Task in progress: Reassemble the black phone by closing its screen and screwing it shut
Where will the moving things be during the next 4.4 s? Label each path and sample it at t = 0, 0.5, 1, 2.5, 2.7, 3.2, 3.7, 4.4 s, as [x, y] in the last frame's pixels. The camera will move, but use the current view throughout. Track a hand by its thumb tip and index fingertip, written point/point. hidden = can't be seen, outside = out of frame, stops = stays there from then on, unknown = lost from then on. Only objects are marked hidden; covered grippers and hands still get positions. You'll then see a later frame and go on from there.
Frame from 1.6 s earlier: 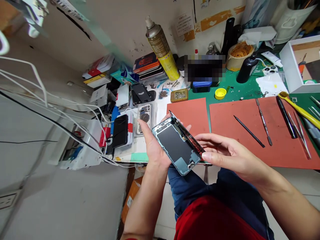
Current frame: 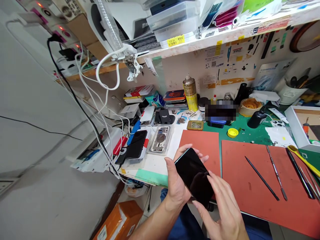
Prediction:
black smartphone: [195, 176] [194, 179] [193, 214] [202, 208] [203, 208] [204, 210] [208, 211] [206, 213]
left hand: [165, 155]/[190, 147] [153, 170]/[185, 149] [201, 171]/[221, 185] [179, 196]/[197, 176] [181, 198]/[197, 176] [195, 194]/[200, 173] [197, 193]/[203, 171] [202, 194]/[206, 181]
right hand: [200, 198]/[208, 177] [204, 192]/[206, 166] [200, 219]/[187, 207] [209, 235]/[221, 213] [210, 237]/[221, 213] [209, 238]/[222, 215] [210, 238]/[223, 214] [211, 235]/[225, 214]

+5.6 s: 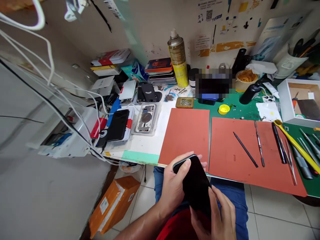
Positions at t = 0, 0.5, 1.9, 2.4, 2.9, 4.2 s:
black smartphone: [195, 185] [197, 184] [197, 188] [196, 188] [197, 192] [199, 192]
left hand: [189, 158]/[191, 153] [191, 164]/[197, 152] [192, 165]/[191, 160] [191, 164]/[184, 162] [187, 165]/[183, 164] [197, 165]/[192, 165]
right hand: [197, 201]/[210, 187] [198, 205]/[213, 191] [197, 207]/[204, 198] [196, 206]/[196, 206] [207, 206]/[210, 193] [206, 195]/[200, 186]

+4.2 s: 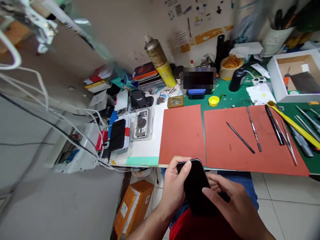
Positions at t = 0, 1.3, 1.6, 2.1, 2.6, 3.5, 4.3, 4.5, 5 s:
black smartphone: [197, 187] [203, 194] [204, 193] [206, 191] [206, 190] [200, 182] [199, 178] [199, 176] [198, 179]
left hand: [190, 161]/[189, 161] [192, 162]/[201, 158] [193, 161]/[199, 158] [200, 174]/[209, 168] [202, 175]/[210, 169] [191, 151]/[190, 149] [187, 150]/[185, 148] [187, 149]/[184, 147] [186, 153]/[184, 150]
right hand: [203, 188]/[199, 181] [212, 191]/[209, 200] [214, 189]/[220, 217] [216, 174]/[213, 172] [217, 174]/[214, 174] [215, 214]/[212, 194] [218, 201]/[209, 194] [216, 199]/[207, 193] [216, 190]/[215, 208]

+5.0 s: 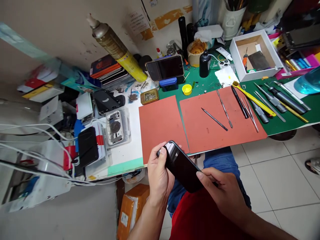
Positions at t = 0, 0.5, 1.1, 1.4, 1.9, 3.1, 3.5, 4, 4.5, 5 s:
black smartphone: [182, 167] [186, 169] [182, 169] [185, 185] [192, 180] [193, 173] stops
left hand: [165, 147]/[165, 144] [171, 148]/[170, 146] [170, 145]/[171, 141] [185, 153]/[184, 146] [182, 181]/[196, 163] [194, 186]/[197, 165] [196, 184]/[199, 162] [194, 179]/[200, 163] [196, 180]/[201, 161] [196, 180]/[202, 160]
right hand: [199, 172]/[201, 187] [195, 164]/[211, 182] [195, 155]/[195, 147] [182, 158]/[183, 160] [198, 152]/[197, 151] [188, 165]/[190, 162] [191, 165]/[190, 164] [190, 162]/[191, 161] [187, 172]/[193, 165] [191, 165]/[193, 164]

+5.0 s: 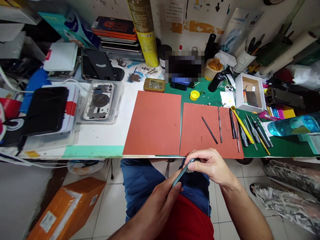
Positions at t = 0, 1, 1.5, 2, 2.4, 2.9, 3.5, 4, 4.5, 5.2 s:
black smartphone: [183, 174] [182, 177] [174, 178] [177, 175] [177, 174] [177, 174] [178, 174] [180, 172] [178, 172] [178, 166]
left hand: [185, 183]/[191, 165] [177, 183]/[186, 175] [165, 170]/[180, 168] [166, 169]/[181, 168] [175, 181]/[184, 165] [175, 180]/[184, 165] [174, 178]/[184, 167] [172, 181]/[184, 172] [172, 181]/[181, 179] [165, 170]/[164, 159]
right hand: [184, 167]/[184, 167] [189, 164]/[183, 162] [186, 164]/[177, 160] [186, 163]/[185, 149] [180, 164]/[179, 164] [183, 165]/[180, 168] [186, 162]/[181, 165] [182, 171]/[183, 168] [184, 167]/[182, 167] [200, 157]/[198, 155]

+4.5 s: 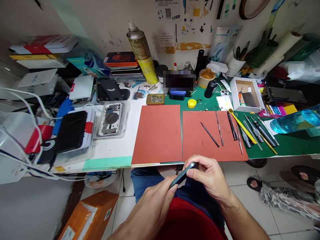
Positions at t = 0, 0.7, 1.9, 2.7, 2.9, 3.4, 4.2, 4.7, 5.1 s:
black smartphone: [181, 177] [181, 172] [182, 191] [182, 190] [183, 189] [176, 195] [175, 193] [180, 199] [180, 199]
left hand: [175, 186]/[185, 184] [167, 175]/[167, 165] [175, 188]/[181, 169] [173, 192]/[180, 169] [172, 191]/[179, 170] [169, 175]/[182, 168] [166, 171]/[176, 171] [171, 170]/[177, 169] [172, 171]/[178, 171]
right hand: [184, 171]/[184, 172] [200, 161]/[200, 159] [177, 184]/[176, 184] [179, 184]/[175, 187] [179, 182]/[174, 185] [189, 176]/[182, 181] [187, 178]/[186, 191] [189, 174]/[182, 178] [191, 174]/[186, 185]

